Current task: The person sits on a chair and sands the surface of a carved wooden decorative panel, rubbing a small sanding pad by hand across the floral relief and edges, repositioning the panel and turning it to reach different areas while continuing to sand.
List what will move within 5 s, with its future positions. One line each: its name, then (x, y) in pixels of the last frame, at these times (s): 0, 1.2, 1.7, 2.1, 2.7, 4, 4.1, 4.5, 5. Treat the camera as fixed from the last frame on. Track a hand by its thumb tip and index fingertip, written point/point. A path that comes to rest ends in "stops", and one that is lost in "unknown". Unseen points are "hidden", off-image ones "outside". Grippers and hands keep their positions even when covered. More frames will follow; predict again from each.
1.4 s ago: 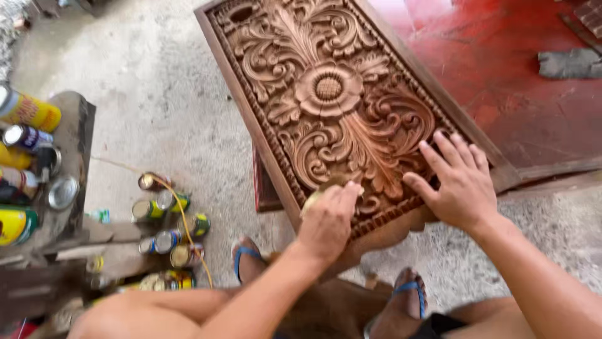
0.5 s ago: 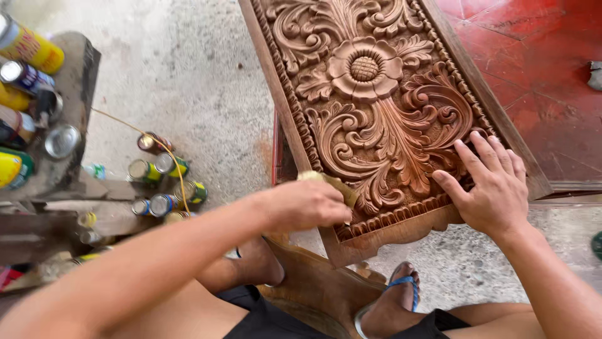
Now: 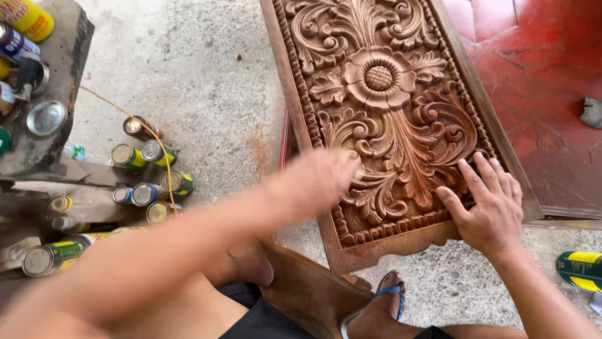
carved wooden panel: (381, 88) (379, 92) (380, 95) (378, 93) (381, 93) (370, 100) (370, 100) (367, 97) (374, 101)
small folded sanding pad: (354, 169) (340, 186) (328, 198) (334, 197) (342, 213) (371, 229) (370, 244) (413, 197) (409, 198)
left hand: (347, 179)/(360, 165) (327, 180)/(338, 173) (332, 230)/(346, 224) (365, 219)/(379, 190) (361, 234)/(373, 204) (335, 156)/(297, 131) (337, 161)/(303, 133) (328, 157)/(302, 129) (323, 158)/(301, 134)
right hand: (442, 193)/(463, 161) (429, 195)/(453, 163) (434, 194)/(458, 164) (434, 194)/(458, 164) (432, 192)/(457, 162) (369, 240)/(361, 214) (388, 263)/(364, 242) (403, 210)/(384, 186) (408, 210)/(413, 201)

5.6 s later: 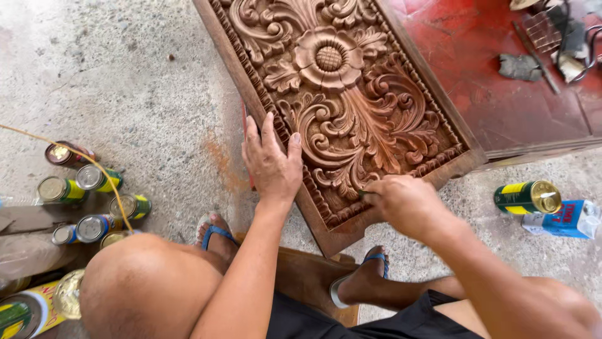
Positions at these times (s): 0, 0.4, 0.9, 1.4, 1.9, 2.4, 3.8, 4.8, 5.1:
carved wooden panel: (332, 69) (335, 67) (336, 65) (347, 60) (354, 59) (358, 62) stops
small folded sanding pad: (366, 192) (375, 186) (379, 155) (315, 158) (335, 184) (340, 156) (354, 152) (343, 168) (337, 173)
left hand: (297, 137)/(268, 115) (296, 136)/(270, 115) (291, 135)/(268, 117) (332, 172)/(330, 157) (323, 186)/(318, 180) (339, 162)/(345, 164) (353, 170)/(348, 133) (329, 185)/(345, 175) (335, 189)/(337, 181)
right hand: (371, 198)/(372, 195) (391, 199)/(359, 190) (390, 174)/(355, 159) (391, 222)/(386, 166) (361, 209)/(359, 154) (359, 213)/(358, 153) (379, 210)/(368, 146) (377, 212)/(371, 146) (375, 214)/(368, 147)

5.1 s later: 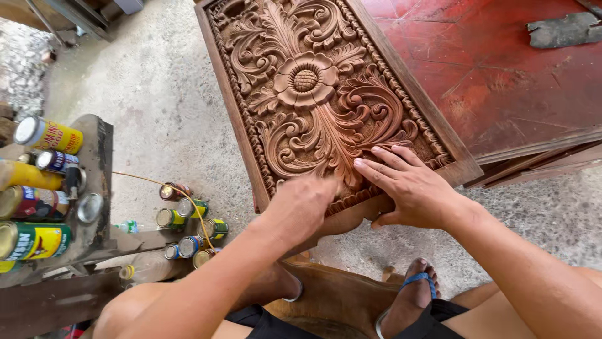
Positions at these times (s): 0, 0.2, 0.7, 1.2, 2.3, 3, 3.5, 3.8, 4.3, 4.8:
small folded sanding pad: (322, 191) (310, 196) (328, 179) (341, 201) (339, 173) (321, 197) (335, 181) (339, 195) (340, 176) (342, 157)
left hand: (326, 206)/(332, 198) (343, 200)/(352, 165) (336, 201)/(352, 182) (327, 209)/(334, 200) (276, 150)/(237, 130) (297, 156)/(256, 138) (291, 155)/(253, 136) (288, 153)/(246, 147) (280, 156)/(246, 147) (282, 157)/(247, 148)
right hand: (375, 229)/(354, 161) (377, 227)/(354, 159) (375, 229)/(355, 161) (379, 225)/(357, 159) (353, 186)/(324, 188) (338, 212)/(308, 193) (357, 201)/(330, 193) (349, 208)/(323, 198) (358, 142)/(337, 124) (360, 164)/(341, 141)

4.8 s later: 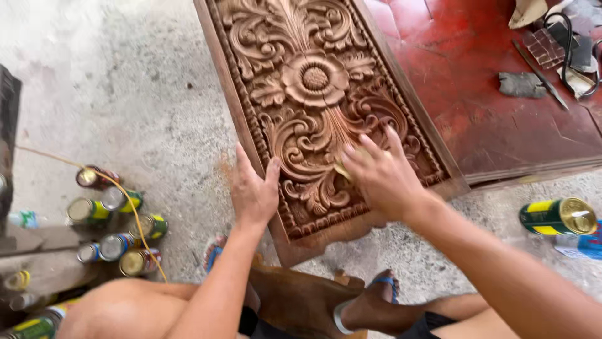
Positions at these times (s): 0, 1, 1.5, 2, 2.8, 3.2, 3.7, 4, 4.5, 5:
carved wooden panel: (318, 88) (317, 88) (319, 89) (319, 86) (320, 88) (320, 88) (309, 85) (304, 85) (310, 87) (314, 85)
small folded sanding pad: (346, 168) (376, 197) (365, 154) (306, 234) (402, 195) (366, 190) (391, 210) (393, 192) (277, 200) (307, 179)
left hand: (278, 159)/(236, 144) (276, 162)/(235, 147) (279, 159)/(235, 142) (273, 164)/(235, 141) (276, 177)/(256, 149) (359, 207)/(369, 193) (388, 218)/(402, 197) (419, 198)/(423, 188) (269, 227)/(283, 201) (287, 194)/(303, 177)
right hand: (365, 176)/(347, 152) (393, 215)/(385, 214) (391, 211)/(392, 183) (324, 251)/(296, 236) (433, 204)/(410, 200) (437, 190)/(416, 207) (428, 202)/(444, 171) (431, 199)/(433, 173) (439, 189)/(446, 169) (394, 220)/(410, 216)

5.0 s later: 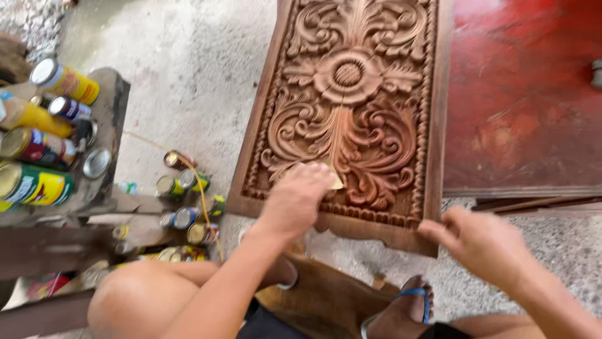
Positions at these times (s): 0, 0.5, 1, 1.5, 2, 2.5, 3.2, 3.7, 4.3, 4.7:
small folded sanding pad: (330, 179) (307, 200) (345, 178) (345, 179) (354, 180) (345, 194) (314, 193) (358, 210) (386, 181) (377, 177)
left hand: (309, 192)/(326, 177) (343, 207)/(347, 180) (347, 196)/(357, 168) (329, 190)/(345, 168) (338, 189)/(343, 182) (320, 192)/(326, 188) (304, 202)/(308, 189) (359, 196)/(361, 193) (286, 165)/(276, 112) (282, 176)/(278, 119)
right hand: (427, 232)/(450, 231) (388, 174)/(404, 132) (388, 174)/(404, 135) (386, 174)/(402, 135) (386, 176)/(402, 136) (388, 173)/(404, 134) (388, 174)/(405, 136) (385, 203)/(361, 200) (389, 196)/(370, 169) (365, 183)/(357, 160)

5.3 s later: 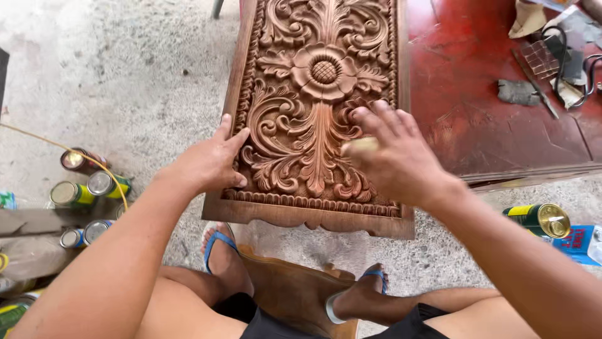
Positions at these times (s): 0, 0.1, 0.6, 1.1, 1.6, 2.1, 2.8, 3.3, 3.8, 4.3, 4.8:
small folded sanding pad: (362, 148) (357, 177) (347, 186) (346, 193) (360, 194) (340, 191) (366, 176) (390, 173) (377, 184) (369, 148) (346, 167)
left hand: (239, 185)/(244, 130) (240, 186)/(244, 130) (242, 186)/(244, 131) (250, 178)/(244, 133) (242, 181)/(244, 130) (242, 182)/(243, 129) (240, 175)/(246, 126) (236, 180)/(239, 128) (239, 173)/(242, 122) (377, 156)/(376, 140) (349, 179)/(360, 165)
right hand: (361, 180)/(351, 160) (364, 186)/(348, 161) (348, 196)/(347, 190) (361, 198)/(363, 199) (363, 211)/(340, 197) (357, 195)/(333, 178) (375, 191)/(353, 170) (385, 198)/(361, 180) (392, 192)/(371, 177) (411, 144)/(407, 153) (381, 138)/(402, 115)

